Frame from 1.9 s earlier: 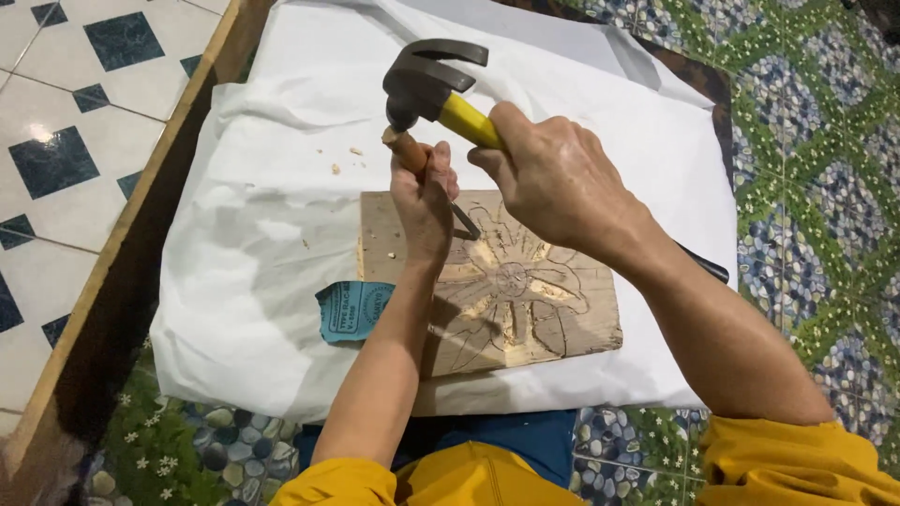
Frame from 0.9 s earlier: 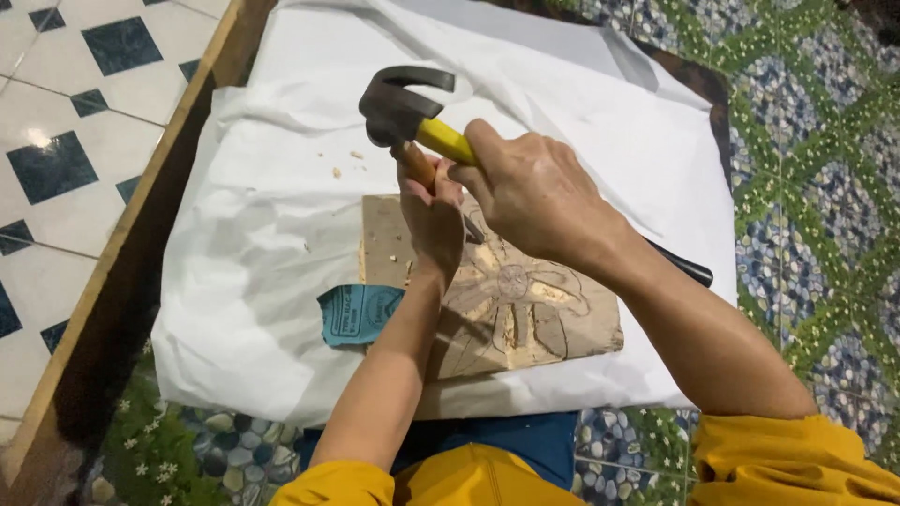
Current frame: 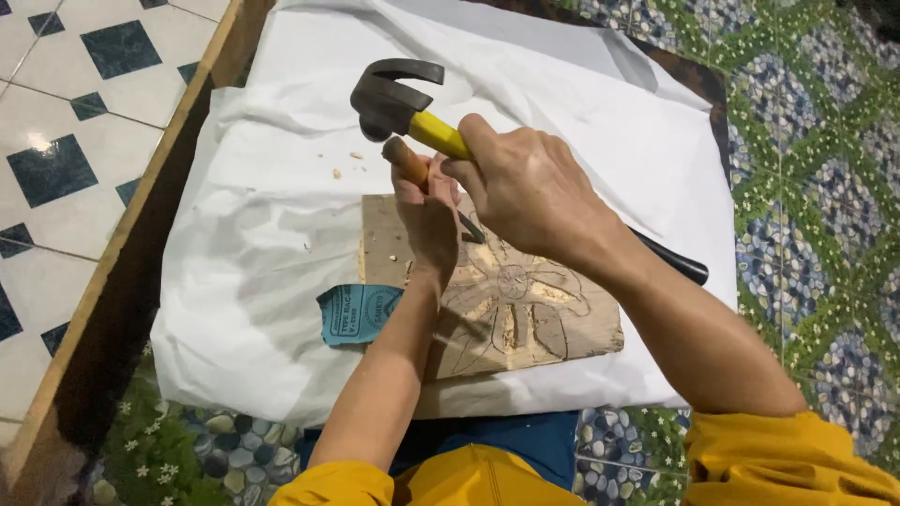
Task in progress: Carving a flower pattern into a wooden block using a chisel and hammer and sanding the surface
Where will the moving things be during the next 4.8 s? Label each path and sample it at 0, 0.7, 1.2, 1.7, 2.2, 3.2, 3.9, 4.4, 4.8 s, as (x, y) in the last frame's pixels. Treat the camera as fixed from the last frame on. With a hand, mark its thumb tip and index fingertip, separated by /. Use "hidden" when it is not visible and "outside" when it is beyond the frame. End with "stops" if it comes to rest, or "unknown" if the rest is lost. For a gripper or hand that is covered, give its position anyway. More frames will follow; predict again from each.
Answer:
claw hammer with yellow and black handle: (444, 138) (482, 140) (514, 163) (480, 156) (607, 240) (607, 301) stops
wooden-handled chisel: (433, 190) (420, 191) (439, 192) (443, 195) (442, 189) (469, 193) (443, 192) (472, 193) (473, 198)
left hand: (438, 154)/(433, 161) (413, 145)/(412, 162) (442, 149)/(438, 164) (443, 157)/(441, 168) (444, 149)/(440, 162) (476, 161)/(460, 173) (444, 159)/(446, 175) (479, 163)/(474, 171) (479, 164)/(475, 174)
right hand: (452, 161)/(467, 164) (482, 175)/(490, 175) (517, 187)/(522, 187) (489, 183)/(487, 183) (591, 254)/(585, 267) (598, 308)/(594, 320) (595, 308)/(585, 316) stops

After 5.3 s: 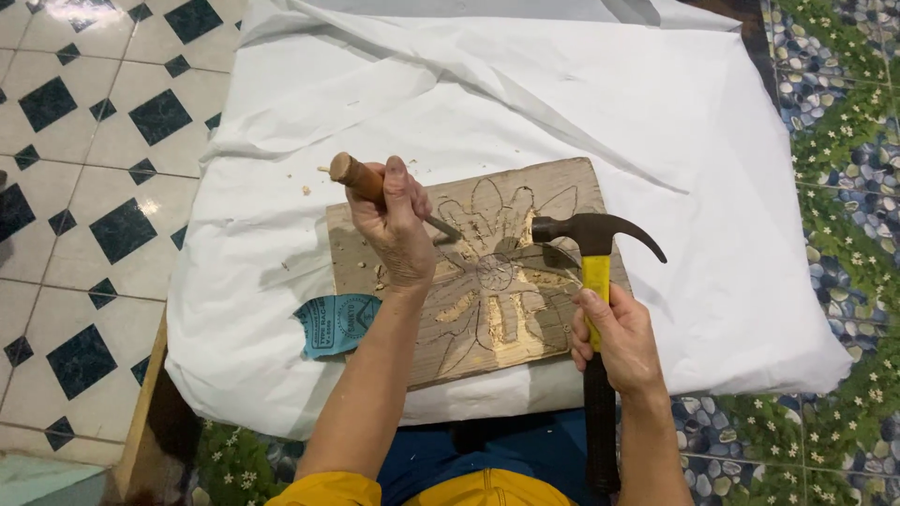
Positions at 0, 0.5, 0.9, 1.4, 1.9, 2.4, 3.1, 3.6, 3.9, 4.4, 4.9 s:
wooden-handled chisel: (398, 200) (393, 199) (385, 201) (372, 217) (373, 215) (391, 215) (371, 212) (374, 214) (377, 209) (371, 220) (371, 216)
left hand: (393, 162)/(391, 172) (387, 161)/(385, 171) (375, 161)/(370, 174) (339, 180)/(342, 199) (339, 180)/(351, 199) (363, 177)/(366, 193) (337, 177)/(350, 194) (344, 178)/(354, 194) (349, 176)/(354, 191) (337, 181)/(345, 197) (346, 180)/(347, 191)

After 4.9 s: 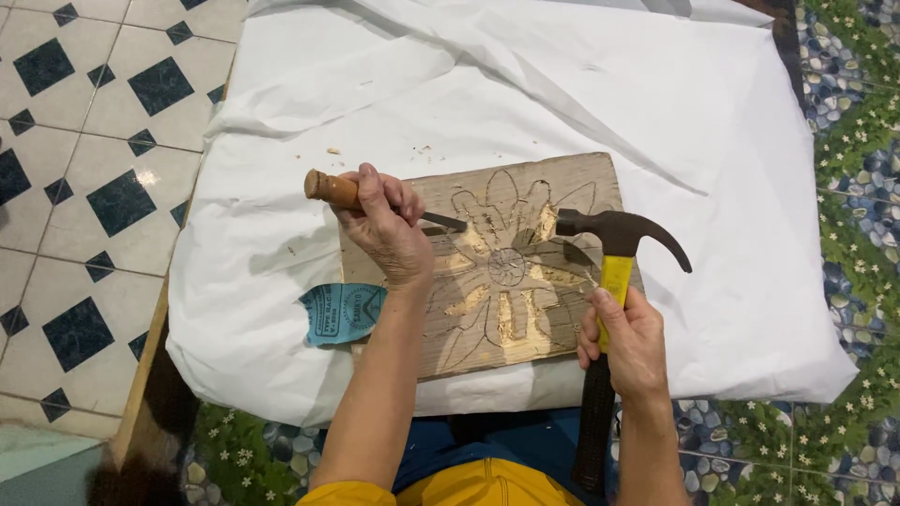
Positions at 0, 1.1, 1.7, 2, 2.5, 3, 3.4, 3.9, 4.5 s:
claw hammer with yellow and black handle: (615, 278) (328, 196) (299, 175) (284, 180) (323, 172) (347, 160) (548, 228) (694, 336) (708, 356)
wooden-handled chisel: (385, 205) (366, 209) (370, 205) (365, 197) (370, 202) (373, 206) (377, 212) (549, 298) (553, 271)
left hand: (361, 166)/(361, 178) (363, 171)/(368, 172) (389, 188)/(359, 181) (386, 184)/(363, 184) (366, 178)/(368, 184) (356, 171)/(365, 184) (342, 174)/(376, 199) (584, 330)/(584, 315) (593, 307)/(602, 268)
right hand: (600, 289)/(590, 300) (347, 212)/(372, 203) (331, 222)/(349, 186) (320, 212)/(335, 195) (344, 190)/(362, 183) (361, 197)/(379, 189) (536, 246)/(537, 265) (666, 343)/(658, 351) (684, 362)/(669, 363)

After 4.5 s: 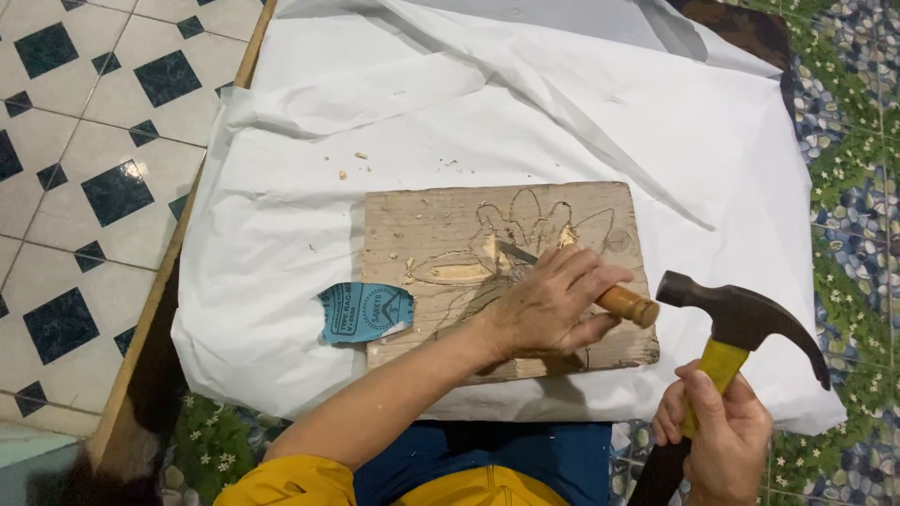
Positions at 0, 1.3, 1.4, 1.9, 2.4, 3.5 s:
claw hammer with yellow and black handle: (719, 368) (717, 376) (731, 378) (699, 375) (697, 374) (719, 257)
wooden-handled chisel: (577, 280) (576, 271) (578, 270) (571, 271) (570, 270) (437, 196)
left hand: (613, 316)/(625, 279) (615, 278)/(623, 264) (615, 276)/(625, 263) (603, 278)/(624, 264) (601, 277)/(623, 267) (511, 211)/(482, 178)
right hand: (696, 373)/(680, 374) (698, 379)/(680, 386) (697, 379)/(682, 390) (678, 380)/(666, 390) (677, 375)/(665, 384) (710, 264)/(721, 258)

